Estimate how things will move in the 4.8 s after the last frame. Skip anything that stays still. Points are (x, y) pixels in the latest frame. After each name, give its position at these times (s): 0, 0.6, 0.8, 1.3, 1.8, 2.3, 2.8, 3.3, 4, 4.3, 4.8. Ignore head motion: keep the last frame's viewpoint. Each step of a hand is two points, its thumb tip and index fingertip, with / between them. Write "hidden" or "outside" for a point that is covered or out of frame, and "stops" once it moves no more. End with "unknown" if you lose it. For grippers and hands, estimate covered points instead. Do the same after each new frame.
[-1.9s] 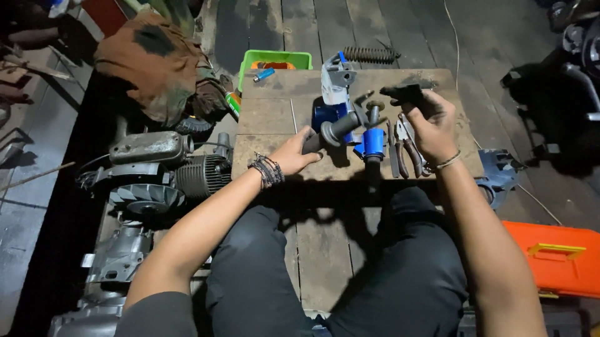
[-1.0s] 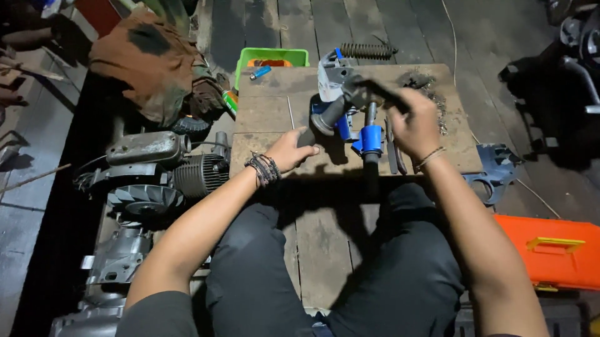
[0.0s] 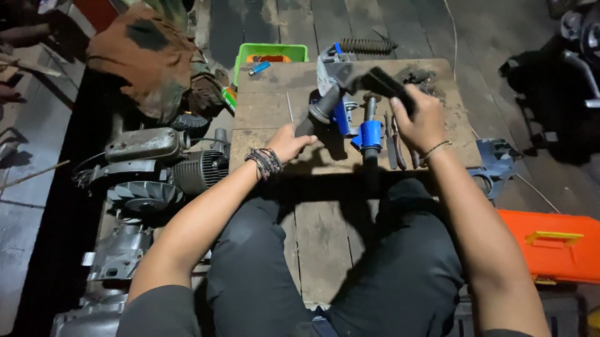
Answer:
gray metal shock absorber: (313, 120) (320, 126) (322, 132) (320, 126) (319, 125) (297, 119) (291, 114) (297, 116) (297, 113) stops
flat dark metal scraper: (390, 87) (395, 86) (382, 93) (378, 89) (407, 80) (393, 95) (370, 115) (384, 96) (331, 109) (338, 105) (354, 90)
left hand: (315, 141)/(305, 142) (319, 148)/(308, 151) (316, 152)/(312, 149) (320, 150)/(310, 134) (320, 149)/(306, 127) (294, 134)/(286, 115) (284, 129)/(273, 105) (288, 132)/(283, 105) (289, 129)/(287, 102) (287, 126)/(285, 97) (282, 124)/(285, 95)
right hand: (394, 102)/(398, 97) (398, 101)/(400, 96) (388, 108)/(397, 107) (386, 105)/(393, 106) (414, 98)/(412, 91) (401, 109)/(403, 105) (381, 133)/(380, 136) (392, 118)/(393, 95) (345, 131)/(336, 108) (344, 123)/(344, 99) (353, 110)/(356, 92)

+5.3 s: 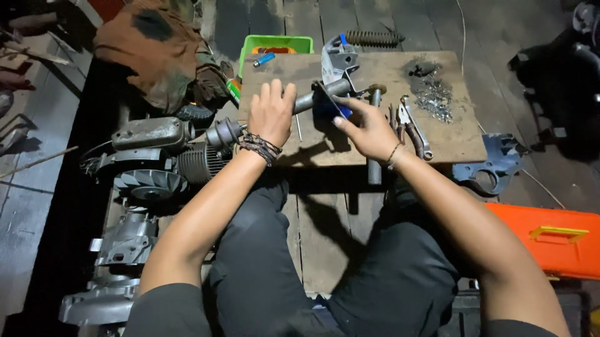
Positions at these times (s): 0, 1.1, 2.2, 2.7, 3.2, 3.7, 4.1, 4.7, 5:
gray metal shock absorber: (301, 104) (309, 103) (310, 93) (313, 93) (309, 93) (314, 89) (315, 94) (321, 97) (319, 95)
flat dark metal scraper: (334, 104) (365, 81) (342, 102) (339, 91) (351, 92) (342, 92) (355, 87) (356, 101) (373, 92)
left hand: (284, 104)/(289, 91) (307, 118)/(299, 123) (302, 97)/(305, 110) (311, 101)/(315, 110) (305, 98)/(314, 105) (311, 96)/(317, 100) (307, 99)/(320, 103) (312, 102)/(324, 106) (306, 102)/(326, 108)
right hand: (337, 122)/(337, 102) (372, 103)/(367, 80) (357, 120)/(347, 105) (366, 105)/(351, 83) (365, 118)/(369, 113) (327, 124)/(333, 122) (374, 112)/(374, 97) (376, 111)/(376, 104) (388, 111)/(392, 106)

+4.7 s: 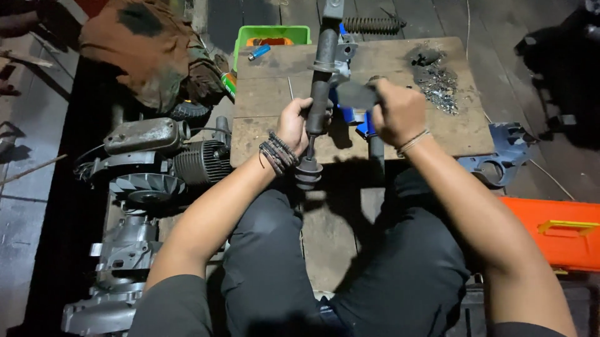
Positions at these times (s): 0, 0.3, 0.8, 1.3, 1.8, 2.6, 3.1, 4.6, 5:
gray metal shock absorber: (320, 91) (318, 89) (320, 87) (319, 87) (317, 87) (311, 87) (314, 82) (323, 88) (322, 78)
flat dark metal scraper: (356, 95) (374, 83) (371, 88) (357, 94) (338, 102) (360, 89) (329, 101) (341, 85) (331, 106)
left hand: (310, 96)/(323, 100) (304, 96)/(325, 102) (314, 99)/(318, 107) (323, 100)/(318, 98) (325, 105)/(303, 95) (319, 94)/(298, 92) (316, 105)/(303, 93) (317, 116)/(303, 109) (316, 116)/(305, 122)
right hand: (378, 104)/(378, 97) (391, 103)/(395, 97) (390, 104)/(391, 96) (379, 107)/(378, 94) (362, 112)/(355, 100) (369, 113)/(364, 117) (324, 124)/(333, 121) (369, 108)/(366, 88) (357, 125)/(352, 102)

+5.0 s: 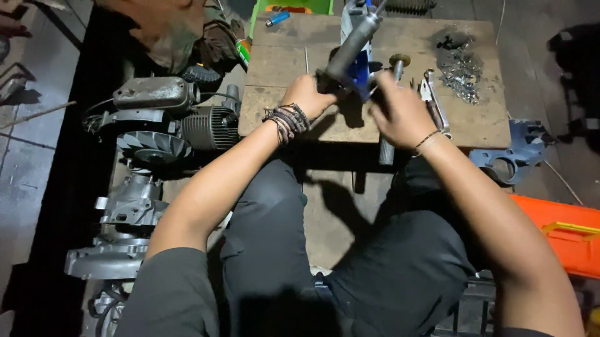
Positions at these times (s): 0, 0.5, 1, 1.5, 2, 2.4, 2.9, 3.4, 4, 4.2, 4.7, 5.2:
gray metal shock absorber: (346, 54) (334, 61) (322, 56) (334, 65) (332, 69) (334, 77) (332, 74) (331, 59) (335, 79) (330, 74) (321, 70) (344, 111)
flat dark metal scraper: (352, 86) (373, 58) (355, 85) (361, 87) (357, 86) (353, 96) (351, 99) (354, 80) (348, 97) (328, 99) (378, 65) (364, 77)
left hand: (334, 95)/(322, 100) (337, 102)/(326, 100) (331, 98)/(323, 99) (316, 85)/(311, 76) (316, 91)/(312, 77) (329, 105)/(324, 94) (328, 119)/(322, 114) (324, 97)/(319, 86) (301, 91)/(299, 63) (295, 86)/(300, 66) (313, 91)/(308, 72) (334, 112)/(327, 96)
right hand: (376, 109)/(375, 83) (391, 86)/(396, 69) (390, 103)/(383, 82) (398, 108)/(401, 84) (388, 94)/(381, 85) (381, 95)/(379, 89) (386, 93)/(372, 81) (379, 105)/(377, 80) (369, 116)/(379, 101) (355, 119)/(359, 109) (398, 85)/(397, 71) (405, 65)/(395, 68)

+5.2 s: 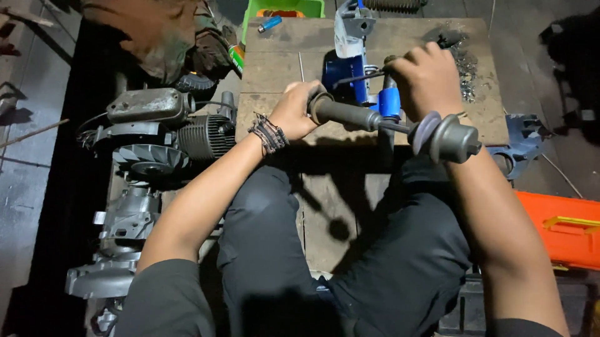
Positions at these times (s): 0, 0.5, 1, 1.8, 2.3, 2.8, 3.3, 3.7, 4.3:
gray metal shock absorber: (342, 113) (330, 81) (325, 76) (317, 69) (319, 71) (326, 69) (313, 71) stops
flat dark metal scraper: (361, 78) (370, 102) (322, 96) (376, 52) (378, 56) (325, 103) (339, 103) (348, 82) (360, 61)
left hand: (332, 115)/(324, 99) (321, 104)/(311, 85) (298, 91)/(294, 80) (299, 94)/(290, 83) (304, 102)/(294, 89) (315, 110)/(314, 103) (326, 104)/(315, 109) (324, 108)/(314, 112) (325, 114)/(316, 116)
right hand: (402, 65)/(392, 68) (398, 114)/(396, 99) (350, 120)/(347, 110) (394, 91)/(394, 73) (404, 85)/(390, 54) (365, 123)/(342, 93) (373, 118)/(353, 100) (377, 107)/(359, 83) (380, 96)/(373, 73)

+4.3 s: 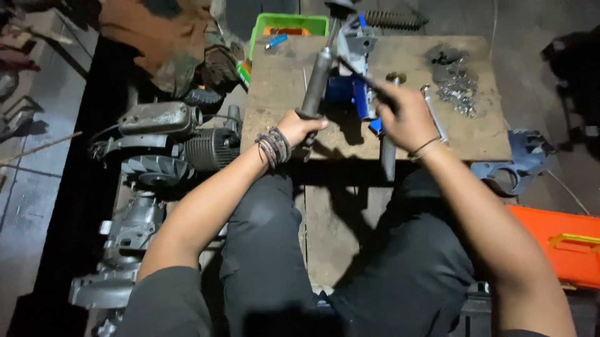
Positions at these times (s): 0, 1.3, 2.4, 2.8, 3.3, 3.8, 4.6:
gray metal shock absorber: (316, 87) (318, 90) (326, 101) (326, 96) (327, 97) stops
flat dark metal scraper: (358, 75) (373, 87) (388, 71) (388, 64) (384, 75) (375, 79) (375, 79)
left hand: (326, 125)/(317, 127) (326, 123)/(316, 125) (327, 136)/(318, 134) stops
right hand: (378, 108)/(371, 86) (387, 108)/(375, 79) (398, 98)/(400, 89) (407, 101)/(404, 82) (400, 103)/(395, 81) (394, 105)/(389, 89) (395, 106)/(390, 95)

